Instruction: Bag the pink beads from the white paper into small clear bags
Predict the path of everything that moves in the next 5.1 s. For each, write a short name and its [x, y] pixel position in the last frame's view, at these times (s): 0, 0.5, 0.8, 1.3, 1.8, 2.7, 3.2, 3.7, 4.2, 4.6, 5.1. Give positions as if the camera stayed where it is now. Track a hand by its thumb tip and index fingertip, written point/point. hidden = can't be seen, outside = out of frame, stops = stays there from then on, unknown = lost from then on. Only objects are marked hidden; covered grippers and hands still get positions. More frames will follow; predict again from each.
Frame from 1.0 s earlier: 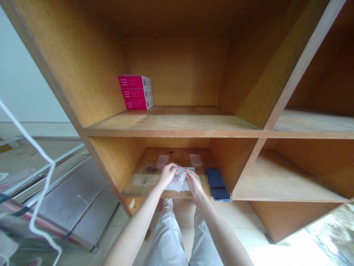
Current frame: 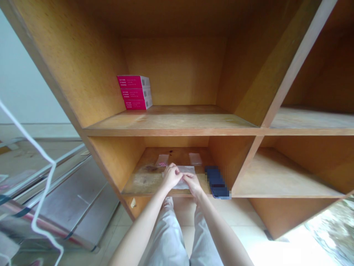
small clear plastic bag: [181, 180] [182, 180] [183, 181] [184, 178] [183, 176] [175, 174] [175, 175] [174, 176] [169, 175] stops
left hand: [180, 174]/[179, 176] [181, 175]/[182, 174] [181, 175]/[183, 174] [185, 176]/[184, 179] [187, 182]/[186, 168] [179, 178]/[177, 170] [172, 175]/[169, 170] stops
right hand: [182, 177]/[180, 176] [182, 177]/[181, 178] [183, 177]/[183, 178] [184, 177]/[186, 175] [184, 175]/[184, 173] [187, 173]/[186, 171] [186, 174]/[186, 172] [184, 172]/[182, 172] [177, 171]/[176, 174] [177, 171]/[175, 174] [172, 168]/[171, 169]

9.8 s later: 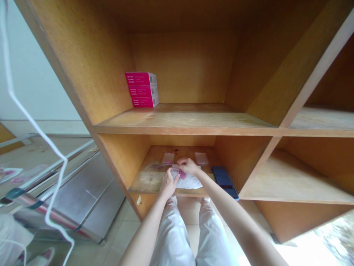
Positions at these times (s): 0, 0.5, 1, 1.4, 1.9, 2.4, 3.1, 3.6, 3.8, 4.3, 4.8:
right hand: [178, 166]/[177, 167] [183, 167]/[179, 167] [184, 169]/[182, 169] [183, 166]/[181, 167] [178, 165]/[175, 169] [186, 170]/[181, 170] [183, 167]/[182, 169] [176, 168]/[175, 173] [183, 166]/[179, 168] [186, 170]/[183, 172] [185, 169]/[184, 171]

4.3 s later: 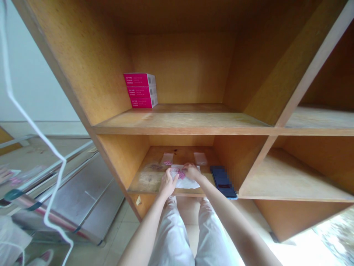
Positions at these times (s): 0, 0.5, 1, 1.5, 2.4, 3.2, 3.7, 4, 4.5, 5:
small clear plastic bag: [174, 173] [175, 173] [173, 173] [174, 175] [177, 174] [180, 168] [182, 169] [182, 175] [183, 180] [182, 182]
left hand: [177, 176]/[172, 168] [177, 176]/[172, 169] [176, 176]/[172, 169] [176, 176]/[172, 169] [172, 173]/[174, 177] [176, 173]/[175, 172] [180, 175]/[179, 173] stops
right hand: [185, 170]/[182, 171] [184, 168]/[183, 170] [175, 171]/[174, 174] [171, 170]/[174, 178] [180, 167]/[177, 168] [186, 163]/[184, 161] [190, 164]/[189, 164] [189, 167]/[187, 167] [191, 170]/[189, 172] [189, 173]/[190, 176]

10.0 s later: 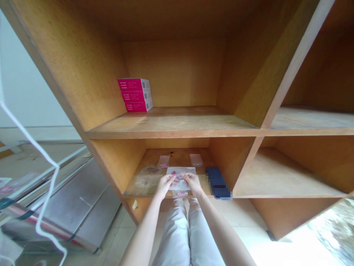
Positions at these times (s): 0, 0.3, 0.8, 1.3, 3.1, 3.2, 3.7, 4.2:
small clear plastic bag: [180, 185] [181, 185] [180, 183] [179, 178] [164, 161] stops
left hand: [176, 176]/[177, 178] [176, 177]/[178, 178] [175, 175]/[178, 177] [175, 176]/[178, 178] [162, 163]/[163, 162] [163, 163]/[163, 162] [164, 172]/[166, 170] [166, 176]/[168, 175]
right hand: [183, 174]/[184, 181] [184, 174]/[185, 180] [185, 173]/[186, 180] [188, 170]/[187, 176] [190, 170]/[187, 171] [190, 170]/[187, 171] [188, 172]/[186, 171] [192, 165]/[192, 161]

